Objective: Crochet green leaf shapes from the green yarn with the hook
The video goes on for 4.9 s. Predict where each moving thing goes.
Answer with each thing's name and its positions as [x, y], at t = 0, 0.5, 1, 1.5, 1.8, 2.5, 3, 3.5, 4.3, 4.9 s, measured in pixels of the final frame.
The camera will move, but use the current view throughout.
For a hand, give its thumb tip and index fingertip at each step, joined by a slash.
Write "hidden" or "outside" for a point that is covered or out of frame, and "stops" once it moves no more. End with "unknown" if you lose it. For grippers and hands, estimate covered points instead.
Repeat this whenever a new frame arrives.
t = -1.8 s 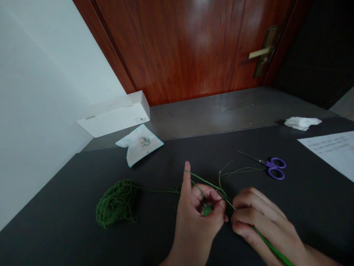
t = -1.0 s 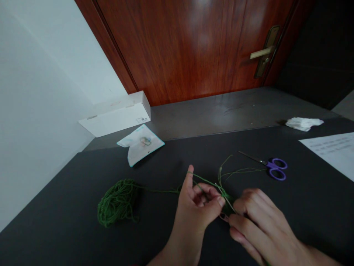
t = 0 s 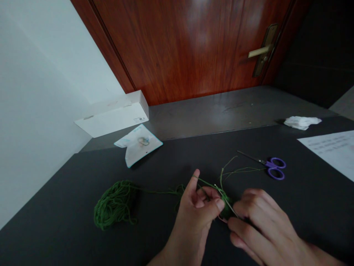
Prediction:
green-handled crochet hook: [232, 210] [240, 215] [240, 212] [238, 212] [249, 222] [266, 237] [259, 223] [245, 219] [341, 262] outside
green crochet leaf with wire: [225, 205] [229, 217] [229, 211] [230, 215] [233, 225] [239, 243] [238, 226] [234, 215] [265, 248] [286, 256]
left hand: [227, 201]/[198, 173] [232, 211]/[200, 171] [228, 203]/[187, 164] [232, 205]/[205, 174] [236, 216]/[206, 176] [242, 234]/[210, 178] [239, 218]/[202, 169] [236, 210]/[188, 166] [209, 197]/[203, 171] [213, 239]/[220, 223]
right hand: [238, 232]/[231, 230] [269, 254]/[244, 237] [260, 245]/[245, 238] [253, 246]/[240, 237] outside/[253, 249] outside [304, 251]/[283, 257] [261, 254]/[248, 243] [265, 243]/[279, 248] [292, 261]/outside

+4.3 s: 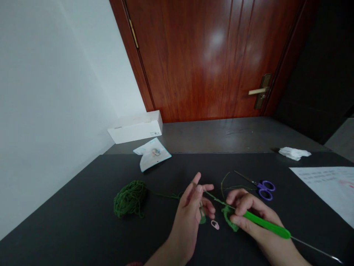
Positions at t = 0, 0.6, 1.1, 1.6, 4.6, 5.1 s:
green-handled crochet hook: [265, 224] [284, 232] [308, 220] [305, 206] hidden hidden
green crochet leaf with wire: [230, 219] [239, 219] [258, 217] [263, 207] [241, 218] [242, 223]
left hand: [202, 186]/[201, 175] [200, 203]/[206, 200] [190, 205]/[194, 195] [211, 169]/[235, 187] [254, 219]/[238, 186] [253, 225]/[245, 197]
right hand: [230, 215]/[238, 220] [241, 221]/[249, 229] [260, 215]/[272, 221] [266, 204]/[273, 206] unknown

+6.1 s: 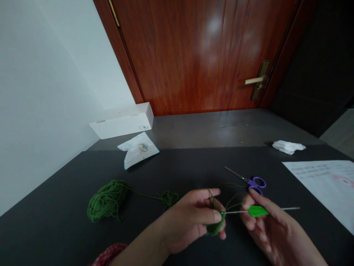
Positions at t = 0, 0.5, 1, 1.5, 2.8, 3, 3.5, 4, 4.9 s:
green-handled crochet hook: [259, 211] [295, 254] [303, 250] [305, 261] [272, 215] [275, 218] [260, 212] [249, 211] [252, 216]
green crochet leaf with wire: [217, 225] [218, 238] [220, 250] [220, 249] [217, 208] [217, 210] [219, 217] [227, 225] [228, 225]
left hand: [225, 222]/[226, 192] [229, 247]/[241, 222] [232, 262]/[247, 233] [230, 261]/[248, 237] [222, 206]/[219, 187] [223, 210]/[215, 181] [226, 214]/[201, 176] [233, 225]/[209, 183] [232, 219]/[209, 178]
right hand: [250, 195]/[244, 210] [299, 248]/[271, 262] [299, 228]/outside [309, 252]/outside [272, 202]/[251, 209] [270, 200]/[251, 207] [252, 198]/[235, 204] [249, 194]/[235, 207] [231, 215]/[240, 216]

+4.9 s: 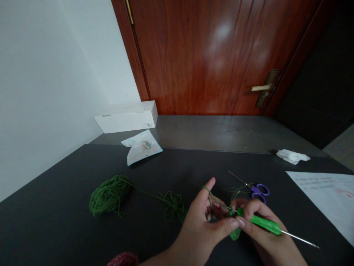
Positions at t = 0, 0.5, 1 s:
green crochet leaf with wire: [235, 230] [236, 237] [237, 241]
left hand: [241, 224]/[215, 181] [234, 213]/[222, 180] [235, 217]/[220, 179]
right hand: [238, 219]/[247, 221] [239, 225]/[251, 230] [237, 227]/[249, 233]

